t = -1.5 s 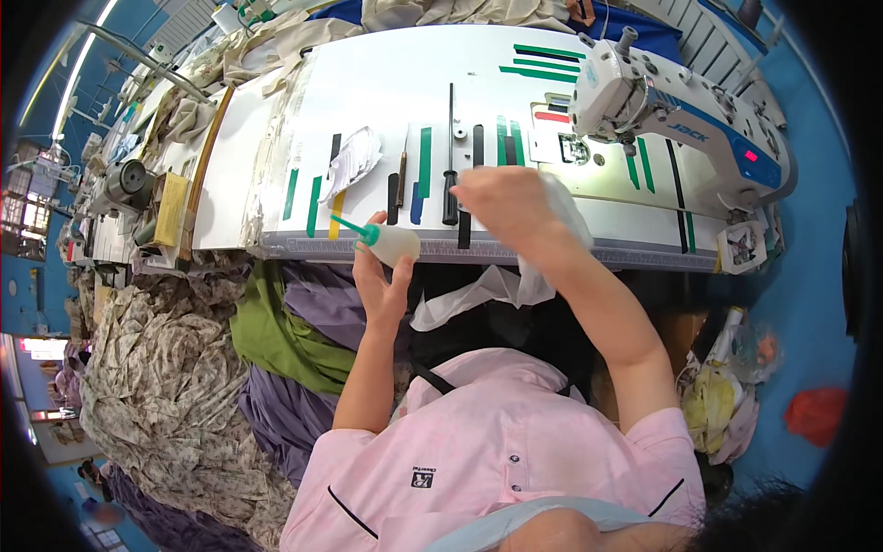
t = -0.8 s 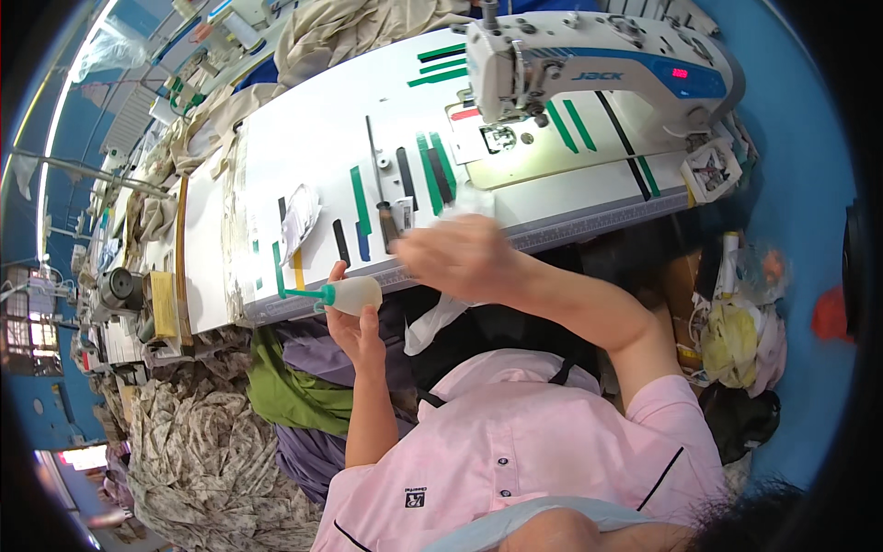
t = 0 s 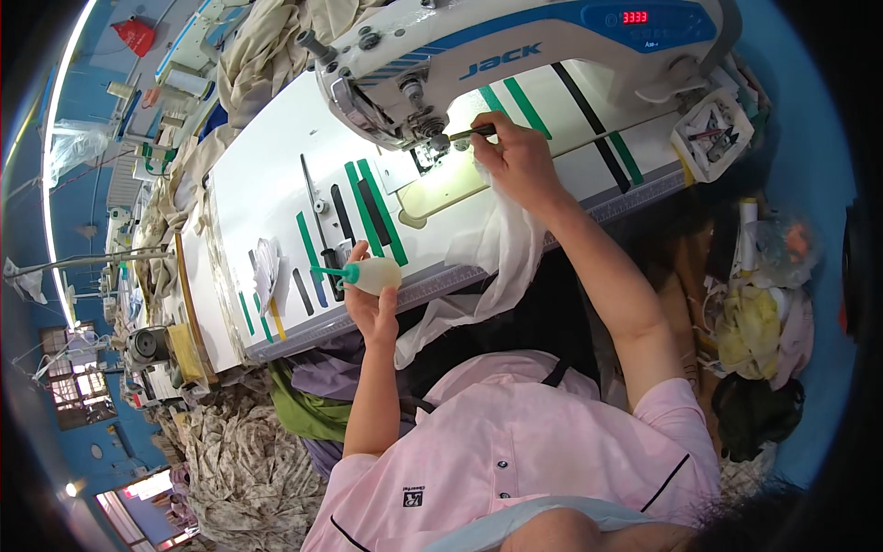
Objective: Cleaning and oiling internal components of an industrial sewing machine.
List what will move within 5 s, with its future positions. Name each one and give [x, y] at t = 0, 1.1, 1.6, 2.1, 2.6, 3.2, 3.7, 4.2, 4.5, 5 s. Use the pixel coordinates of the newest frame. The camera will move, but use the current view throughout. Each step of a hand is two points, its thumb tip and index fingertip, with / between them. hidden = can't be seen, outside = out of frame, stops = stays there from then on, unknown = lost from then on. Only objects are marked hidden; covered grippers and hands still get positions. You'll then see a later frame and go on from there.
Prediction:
oil bottle with green nozzle: [373, 275] [373, 276] [378, 277] [383, 277] [389, 280] stops
white cloth strip: [499, 259] [497, 259] [483, 271] [493, 232] [503, 215] [496, 216] [486, 223] [499, 225] [495, 225] [490, 227]
slim dark metal tweezers: [470, 132] [474, 142] [472, 150] [495, 105] hidden hidden hidden [499, 107] [493, 119] [487, 123]
left hand: [391, 285]/[360, 249] [393, 286]/[360, 251] [393, 287]/[363, 252] [400, 286]/[368, 253] [405, 290]/[380, 264] stops
right hand: [473, 139]/[477, 124] [477, 154]/[482, 138] [479, 156]/[486, 145] [499, 95]/[505, 92] [518, 73]/[515, 60] [502, 81]/[496, 77] [491, 92]/[490, 97] [499, 105]/[496, 105] [510, 106]/[506, 109] [502, 112]/[499, 114]

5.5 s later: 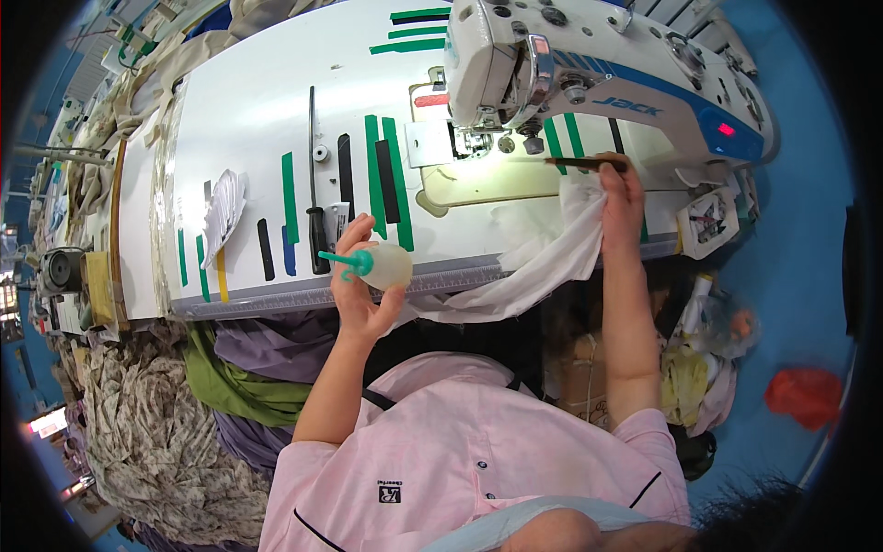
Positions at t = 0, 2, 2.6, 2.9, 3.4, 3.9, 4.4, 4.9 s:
oil bottle with green nozzle: [382, 265] [386, 263] [390, 259] [393, 251] [393, 243] [418, 251] [557, 237] [573, 218]
white cloth strip: [549, 255] [507, 283] [501, 333] [488, 339] [478, 328] stops
left hand: [400, 283]/[378, 244] [404, 280]/[379, 242] [406, 273]/[380, 231] [408, 271]/[382, 227] [409, 265]/[382, 223] [434, 278]/[410, 224] [475, 230]/[457, 188] [382, 138]/[387, 130]
right hand: [603, 166]/[598, 158] [543, 244]/[542, 238] [597, 319]/[595, 301] [535, 322]/[534, 302] [483, 158]/[473, 143] [471, 296]/[455, 264] [582, 251]/[566, 216] [589, 231]/[585, 201]

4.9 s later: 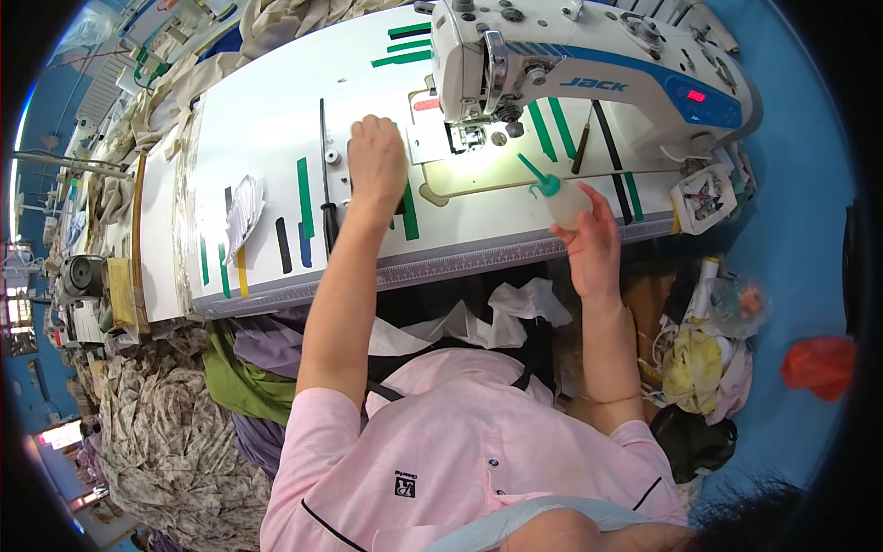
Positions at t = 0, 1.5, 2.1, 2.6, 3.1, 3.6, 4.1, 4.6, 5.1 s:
oil bottle with green nozzle: [566, 200] [518, 157] [509, 158] [512, 159] [519, 153] [518, 162] [569, 198] [651, 203] hidden
left hand: [387, 142]/[391, 135] [412, 228]/[403, 195] [411, 227]/[402, 195] [409, 227]/[403, 194] [409, 227]/[402, 196] [409, 226]/[402, 196] [414, 223]/[406, 193] [418, 219]/[411, 190] [436, 246]/[443, 216]
right hand: [581, 211]/[577, 185] [519, 178]/[513, 144] [513, 180]/[509, 146] [514, 180]/[521, 147] [517, 172]/[524, 141] [520, 181]/[530, 148] [582, 204]/[584, 185] [672, 219]/[647, 193] unknown

